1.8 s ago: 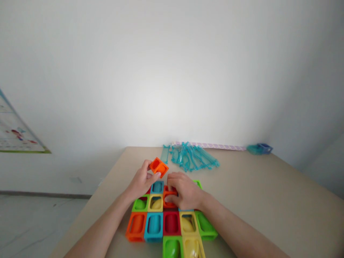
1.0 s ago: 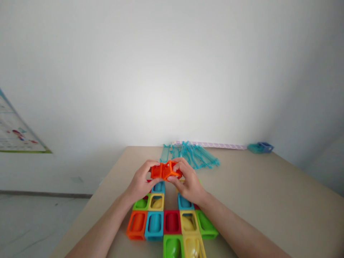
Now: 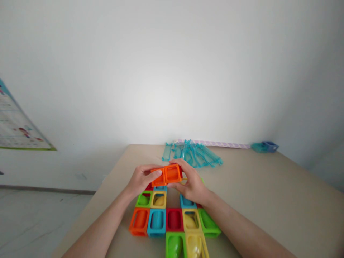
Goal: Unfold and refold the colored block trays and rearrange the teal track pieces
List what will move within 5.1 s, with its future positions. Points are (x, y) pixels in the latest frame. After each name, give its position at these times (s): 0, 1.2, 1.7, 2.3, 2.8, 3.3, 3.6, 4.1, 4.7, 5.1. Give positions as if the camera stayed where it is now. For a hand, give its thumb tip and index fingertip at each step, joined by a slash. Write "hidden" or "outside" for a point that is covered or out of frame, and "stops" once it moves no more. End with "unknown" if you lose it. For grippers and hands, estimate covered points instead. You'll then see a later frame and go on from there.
orange block: (157, 177) (158, 181) (158, 190) (162, 181) (166, 172) (167, 169) (164, 170) (160, 167) (163, 167) (164, 171)
orange block: (173, 174) (173, 181) (175, 190) (180, 182) (183, 177) (183, 173) (179, 171) (174, 168) (175, 170) (176, 173)
orange block: (140, 221) (140, 221) (140, 224) (138, 224) (123, 184) (154, 166) (150, 169) (145, 166) (148, 166) (149, 170)
left hand: (161, 171)/(165, 169) (137, 204)/(132, 209) (132, 218)/(138, 206) (128, 222)/(127, 210) (125, 190)/(120, 185) (157, 178)/(158, 169) (158, 177)/(159, 170) (154, 172)/(155, 161) (157, 176)/(157, 167) (157, 179)/(157, 176)
right hand: (169, 185)/(171, 163) (167, 191)/(167, 174) (165, 201)/(163, 180) (167, 191)/(167, 172) (170, 185)/(170, 165) (175, 181)/(170, 165) (174, 179)/(169, 163) (173, 173)/(174, 160) (172, 177)/(171, 160) (169, 181)/(168, 163)

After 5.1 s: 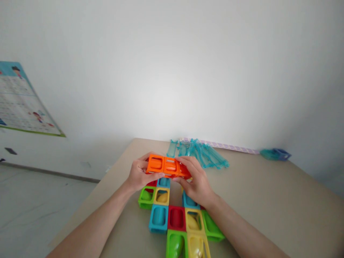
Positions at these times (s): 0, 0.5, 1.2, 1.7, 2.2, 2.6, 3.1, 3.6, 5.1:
orange block: (170, 167) (176, 167) (263, 188) (269, 187) (266, 187) stops
orange block: (184, 170) (188, 166) (276, 190) (290, 192) (283, 190) stops
orange block: (156, 164) (161, 168) (248, 183) stops
blue block: (190, 201) (190, 201) (190, 201) (190, 201) (190, 201) (190, 201) (192, 200) (182, 198) (182, 190)
red block: (152, 183) (152, 183) (152, 183) (152, 183) (152, 183) (157, 174) hidden hidden (158, 182)
red block: (207, 203) (207, 203) (207, 203) (207, 203) (207, 203) (207, 203) (207, 201) (198, 201) hidden
left hand: (162, 174)/(162, 171) (167, 177)/(170, 170) (165, 173)/(171, 171) (165, 174)/(170, 173) (167, 175)/(171, 177) (166, 177)/(170, 178) (167, 176)/(169, 179) (170, 176)/(171, 179) (160, 173)/(166, 177)
right hand: (174, 178)/(175, 159) (183, 171)/(177, 157) (272, 189)/(260, 174) (247, 182)/(249, 180) (236, 182)/(234, 173) (199, 182)/(193, 179) (202, 182)/(196, 182) (192, 180)/(185, 179) (166, 184)/(169, 180)

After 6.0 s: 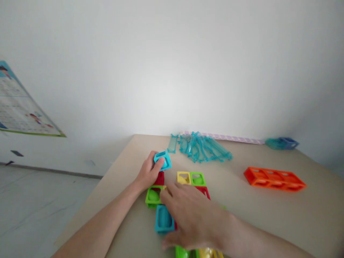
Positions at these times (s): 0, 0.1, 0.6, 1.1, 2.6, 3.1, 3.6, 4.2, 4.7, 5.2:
blue block: (162, 161) (162, 160) (164, 162) (162, 159) (163, 170) (163, 169) (161, 169) (161, 171) (159, 169) (159, 169)
blue block: (164, 219) (164, 220) (155, 219) (178, 160) (176, 162) (176, 161) (171, 160) (171, 160) (169, 159) (168, 159)
blue block: (185, 193) (185, 193) (185, 193) (185, 193) (188, 196) (190, 198) (187, 194) (186, 192) (186, 191) (185, 188)
red block: (203, 191) (203, 191) (203, 191) (203, 191) (206, 193) (212, 202) (207, 196) stops
red block: (180, 223) (180, 223) (180, 223) (180, 223) (180, 222) (179, 219) (177, 212) stops
green and yellow block cluster: (202, 224) (202, 224) (202, 224) (202, 224) (198, 218) (198, 220) (194, 214) stops
left hand: (164, 159)/(163, 161) (162, 156)/(161, 159) (164, 159)/(163, 162) (166, 166)/(162, 149) (170, 171)/(167, 161) (172, 170)/(167, 161) (166, 171)/(163, 159) (167, 169)/(164, 162) (166, 167)/(162, 162) (165, 168)/(161, 162)
right hand: (161, 234)/(165, 204) (162, 239)/(164, 208) (158, 209)/(164, 215) (184, 155)/(179, 156) (187, 178)/(192, 176) (181, 173)/(186, 174) (191, 176)/(189, 180) (187, 192)/(189, 173) (192, 187)/(197, 191) (189, 180)/(194, 189)

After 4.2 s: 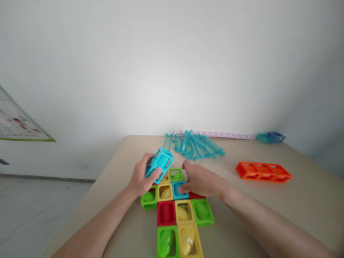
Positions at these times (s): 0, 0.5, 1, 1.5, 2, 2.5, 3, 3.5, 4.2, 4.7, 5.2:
blue block: (154, 171) (152, 169) (151, 169) (151, 170) (152, 169) (152, 167) (149, 170) (146, 166) (144, 164) (181, 172) (274, 205)
blue block: (164, 159) (161, 158) (161, 158) (162, 159) (164, 159) (164, 157) (163, 162) (161, 159) (160, 157) (197, 171) (293, 208)
blue block: (180, 190) (180, 189) (179, 186) (179, 184) (183, 151) (175, 148) (178, 154) (178, 153) (176, 150) (246, 183) (324, 220)
left hand: (160, 169)/(157, 162) (159, 166)/(155, 161) (158, 167)/(154, 162) (159, 168)/(155, 162) (160, 169)/(156, 160) (160, 171)/(156, 159) (159, 174)/(157, 156) (155, 169)/(153, 156) (155, 171)/(152, 155) (149, 174)/(149, 152) (149, 164)/(148, 152)
right hand: (181, 190)/(182, 171) (185, 185)/(191, 188) (183, 178)/(188, 186) (186, 178)/(193, 182) (187, 151)/(191, 158) (177, 154)/(180, 155) (171, 171)/(174, 154) (169, 169)/(175, 153) (172, 165)/(175, 142) (201, 176)/(187, 162) (295, 211)/(278, 183)

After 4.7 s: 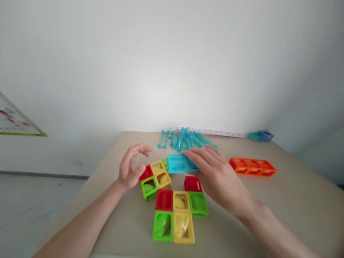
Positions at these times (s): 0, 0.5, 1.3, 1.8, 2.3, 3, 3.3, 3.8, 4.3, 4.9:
blue block: (176, 163) (260, 195) (262, 192) stops
blue block: (191, 164) (279, 199) (279, 199) (282, 197) (285, 194) stops
blue block: (237, 176) (300, 206) (304, 201) (306, 197) stops
red block: (146, 173) (146, 173) (146, 173) (148, 174) (147, 173) (151, 167) (151, 155) (167, 172) (167, 172) (168, 175)
red block: (193, 184) (193, 184) (193, 184) (193, 184) (176, 173) (180, 173) (181, 173) (180, 174) (184, 170) (180, 165)
red block: (164, 200) (164, 200) (164, 200) (164, 200) (154, 203) (155, 196) stops
green and yellow block cluster: (181, 201) (181, 201) (181, 201) (181, 201) (170, 194) stops
left hand: (145, 167)/(146, 146) (146, 158)/(145, 146) (145, 156)/(143, 146) (153, 159)/(155, 157) (159, 160)/(160, 165) (156, 167)/(154, 169) (154, 158)/(150, 159) (172, 178)/(167, 180) (170, 180)/(166, 178) (173, 181)/(175, 163)
right hand: (195, 168)/(182, 156) (278, 200)/(264, 176) (258, 178)/(252, 163) (249, 181)/(244, 160) (182, 178)/(176, 166) (185, 185)/(180, 179) (183, 177)/(182, 170) (181, 171)/(183, 181) (189, 165)/(190, 175) (187, 168)/(183, 171)

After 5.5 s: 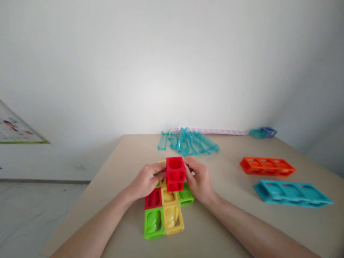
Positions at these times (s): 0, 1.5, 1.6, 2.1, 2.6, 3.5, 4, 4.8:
red block: (175, 183) (171, 180) (171, 180) (170, 181) (172, 179) (183, 174) (196, 156) (176, 168)
red block: (175, 168) (174, 168) (174, 168) (172, 169) (174, 166) (196, 158) (215, 148) (180, 151)
red block: (153, 199) (154, 189) (154, 189) (152, 191) (151, 190) (163, 163) (168, 170) (172, 182)
left hand: (168, 173)/(177, 172) (152, 189)/(161, 183) (151, 190)/(162, 183) (151, 189)/(163, 183) (150, 190)/(164, 184) (162, 162)/(160, 155) (160, 165)/(166, 160) (166, 169)/(170, 163)
right hand: (182, 165)/(177, 168) (174, 184)/(173, 170) (173, 183)/(173, 170) (171, 186)/(172, 169) (174, 178)/(171, 168) (194, 169)/(191, 159) (208, 158)/(202, 148) (180, 174)/(175, 159)

